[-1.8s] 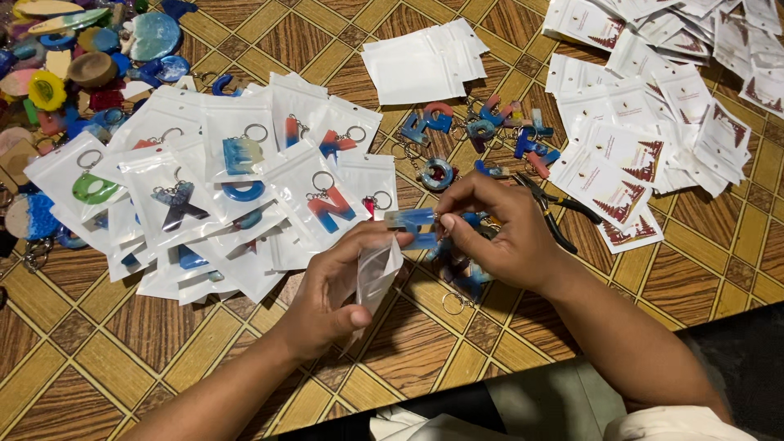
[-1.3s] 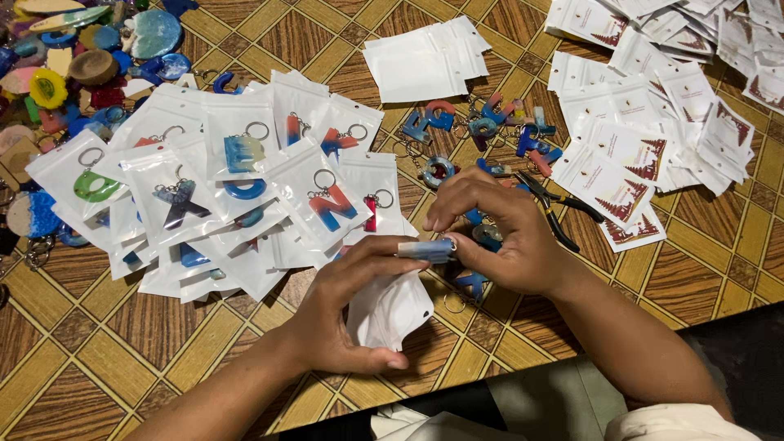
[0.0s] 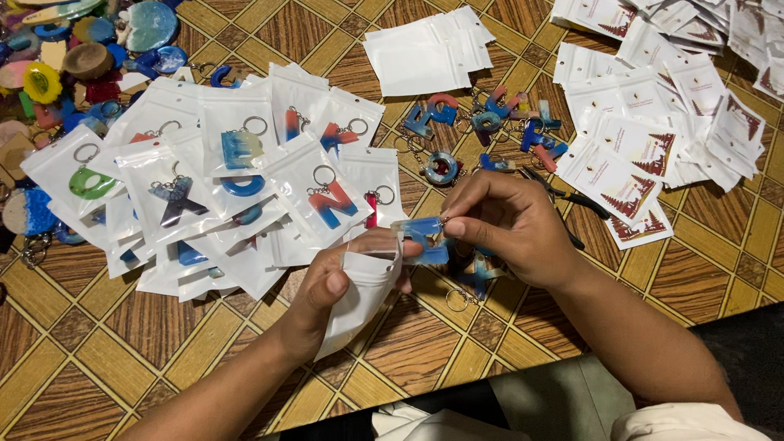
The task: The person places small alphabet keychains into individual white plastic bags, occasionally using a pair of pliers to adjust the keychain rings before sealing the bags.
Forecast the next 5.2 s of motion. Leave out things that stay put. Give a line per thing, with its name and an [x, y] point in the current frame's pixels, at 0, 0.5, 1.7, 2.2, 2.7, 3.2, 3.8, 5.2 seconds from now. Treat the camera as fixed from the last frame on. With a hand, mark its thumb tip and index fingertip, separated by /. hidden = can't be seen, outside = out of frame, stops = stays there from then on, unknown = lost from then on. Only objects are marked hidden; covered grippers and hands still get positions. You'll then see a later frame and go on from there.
blue letter H keychain: [423, 240] [423, 223] [395, 272] [388, 273] [385, 268] [386, 267] [388, 268] [392, 268]
white plastic zip bag: [359, 298] [383, 269] [388, 293] stops
black-handled pliers: [564, 196] [564, 196] [564, 196] [554, 204] [554, 209] [565, 205] [440, 252] [427, 256]
left hand: [342, 274]/[415, 251] [404, 303]/[405, 227] [391, 268]/[386, 248] [388, 266]/[383, 253] [385, 265]/[382, 250] stops
right hand: [449, 225]/[456, 221] [444, 221]/[447, 218] [394, 254]/[398, 248] [541, 218]/[557, 177] [550, 252]/[566, 190] [571, 234]/[574, 198] [458, 274]/[449, 229] [438, 267]/[428, 230]

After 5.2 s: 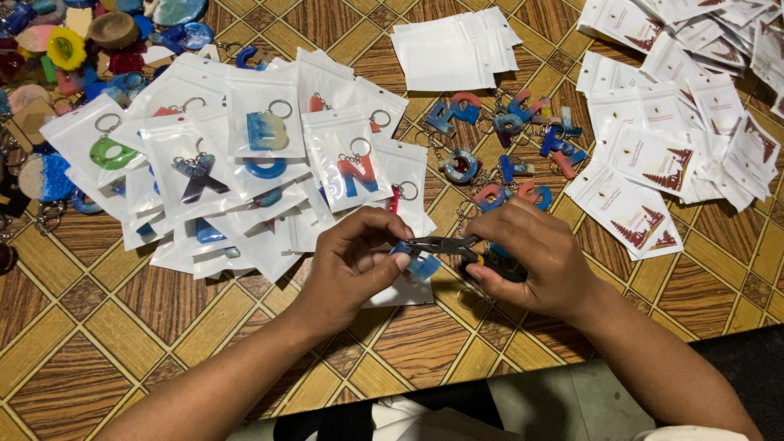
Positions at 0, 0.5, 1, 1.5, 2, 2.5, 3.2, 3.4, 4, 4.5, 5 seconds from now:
blue letter H keychain: [416, 262] [418, 263] [417, 262] [409, 255] [408, 254] [408, 256] [408, 260] [406, 258] [407, 259] [404, 262] [401, 263]
black-handled pliers: [466, 250] [467, 252] [469, 250] [468, 252] [468, 253] [468, 255] [458, 256] [455, 255] stops
right hand: [464, 263]/[456, 226] [466, 265]/[466, 232] [470, 264]/[470, 228] [475, 263]/[480, 230] [478, 265]/[484, 233] [479, 267]/[484, 233] [468, 268]/[475, 238] stops

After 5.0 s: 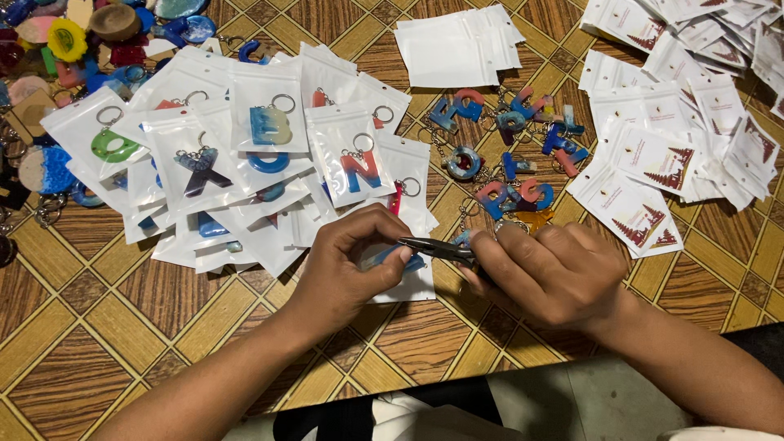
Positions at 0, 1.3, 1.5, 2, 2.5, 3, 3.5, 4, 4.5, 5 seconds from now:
blue letter H keychain: [405, 258] [414, 249] [411, 245] [405, 231] [399, 227] [407, 241] [472, 174] [503, 150] [442, 217] [431, 230]
white plastic zip bag: [410, 282] [410, 282] [410, 282] [410, 282] [410, 282] [410, 282] [411, 278] [407, 260] [386, 240] [389, 245]
black-handled pliers: [458, 254] [460, 244] [538, 204] [589, 211] [604, 188] [612, 203] stops
left hand: [410, 253]/[410, 246] [407, 239]/[414, 231] [404, 227]/[418, 220] [394, 214]/[403, 198] [397, 220]/[403, 197] [403, 227]/[401, 201] [426, 281]/[428, 213] [429, 300]/[417, 220] [422, 268]/[399, 183] [428, 276]/[400, 182]
right hand: [470, 265]/[477, 235] [474, 258]/[482, 225] [538, 225]/[553, 194] [588, 230]/[611, 212] [600, 203]/[628, 185] [419, 259]/[392, 209] [470, 198]/[477, 161] [539, 153]/[490, 147] [434, 241]/[462, 190] [429, 251]/[447, 201]

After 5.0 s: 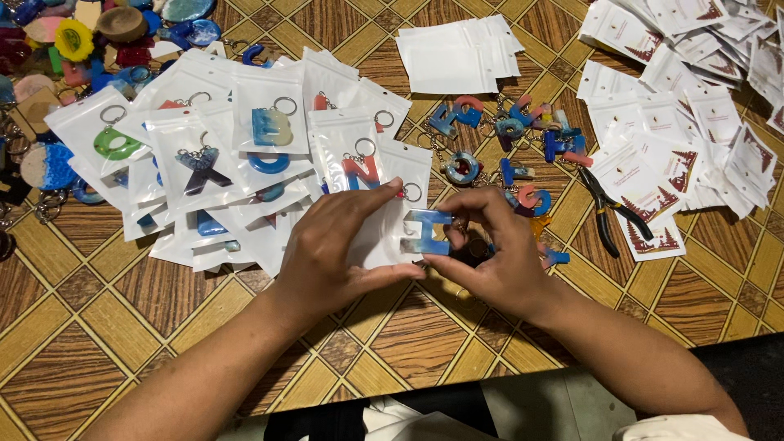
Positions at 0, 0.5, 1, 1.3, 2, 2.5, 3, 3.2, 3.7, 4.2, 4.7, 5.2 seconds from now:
blue letter H keychain: [428, 232] [419, 238] [403, 237] [392, 246] hidden hidden hidden hidden [411, 257] [418, 264] [417, 282] [417, 283]
white plastic zip bag: [382, 239] [381, 242] [385, 243] [386, 248] [395, 260] [401, 261] [398, 258] [395, 248] [412, 239] [411, 251] [415, 266] [415, 264]
left hand: [424, 277]/[397, 182] [424, 282]/[403, 187] [425, 283]/[408, 188] [429, 290]/[419, 200] [426, 293]/[423, 215] [427, 297]/[427, 218] [425, 295]/[423, 209] [425, 290]/[409, 191] [392, 225]/[385, 182] [401, 224]/[399, 225] [413, 241]/[404, 235] [409, 237]/[403, 233]
right hand: [425, 252]/[443, 203] [425, 265]/[429, 206] [426, 249]/[420, 232] [430, 254]/[404, 250] [410, 288]/[400, 266] [410, 290]/[403, 270] [412, 277]/[399, 257] [412, 272]/[401, 255] [432, 217]/[438, 179] [419, 222]/[417, 216] [410, 241]/[413, 230] [413, 237]/[416, 230]

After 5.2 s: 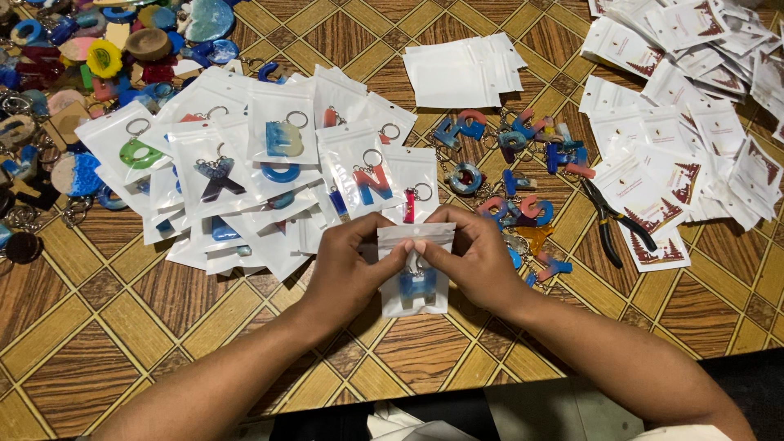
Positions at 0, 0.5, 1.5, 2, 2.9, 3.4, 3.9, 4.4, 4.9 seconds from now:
blue letter H keychain: [418, 288] [419, 277] [408, 255] [421, 236] [313, 163] [251, 122] stops
white plastic zip bag: [415, 269] [416, 260] [407, 238] [422, 218] [313, 152] [251, 114] stops
white plastic zip bag: hidden hidden hidden hidden hidden [459, 74] [449, 113] [396, 235] [410, 250]
left hand: [411, 244]/[405, 240] [404, 237]/[393, 237] [383, 212]/[377, 209] [417, 250]/[404, 222] [318, 179]/[293, 136] [353, 196]/[342, 155] [353, 194]/[354, 162] [413, 274]/[393, 182] [438, 310]/[417, 205]
right hand: [415, 244]/[418, 237] [430, 233]/[436, 231] [441, 213]/[441, 210] [448, 202]/[446, 202] [461, 188]/[456, 174] [493, 116]/[466, 72] [475, 120]/[472, 114] [420, 259]/[407, 246] [434, 235]/[431, 243]

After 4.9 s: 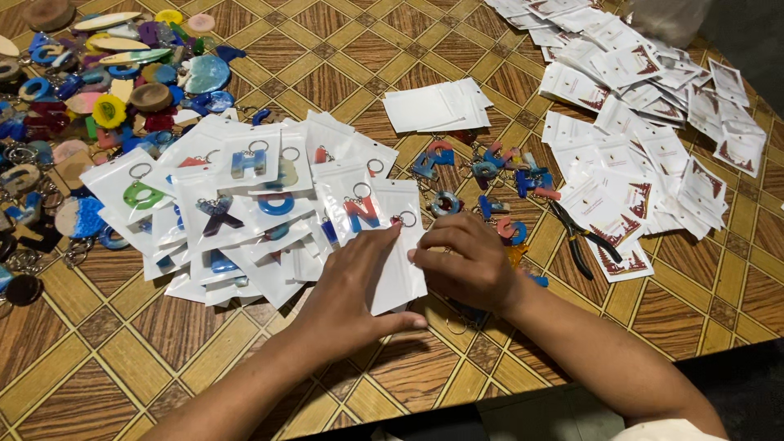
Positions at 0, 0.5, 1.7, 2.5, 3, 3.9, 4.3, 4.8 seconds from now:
white plastic zip bag: [397, 269] [392, 266] [395, 277] [372, 288] [360, 282] [397, 274] [387, 285] [387, 285]
dark teal letter keychain: [483, 170] [483, 170] [473, 204] [472, 243] [478, 246] [458, 236] [419, 262] [414, 271]
left hand: [425, 324]/[401, 229] [416, 311]/[396, 236] [421, 331]/[410, 246] [354, 324]/[410, 262] [330, 304]/[400, 252] [420, 334]/[409, 235] [403, 280]/[404, 264] [397, 267]/[399, 266]
right hand: [418, 254]/[415, 262] [420, 260]/[413, 263] [462, 211]/[450, 179] [463, 253]/[449, 222] [469, 255]/[459, 234] [449, 240]/[445, 217] [412, 275]/[409, 245] [409, 287]/[406, 257]

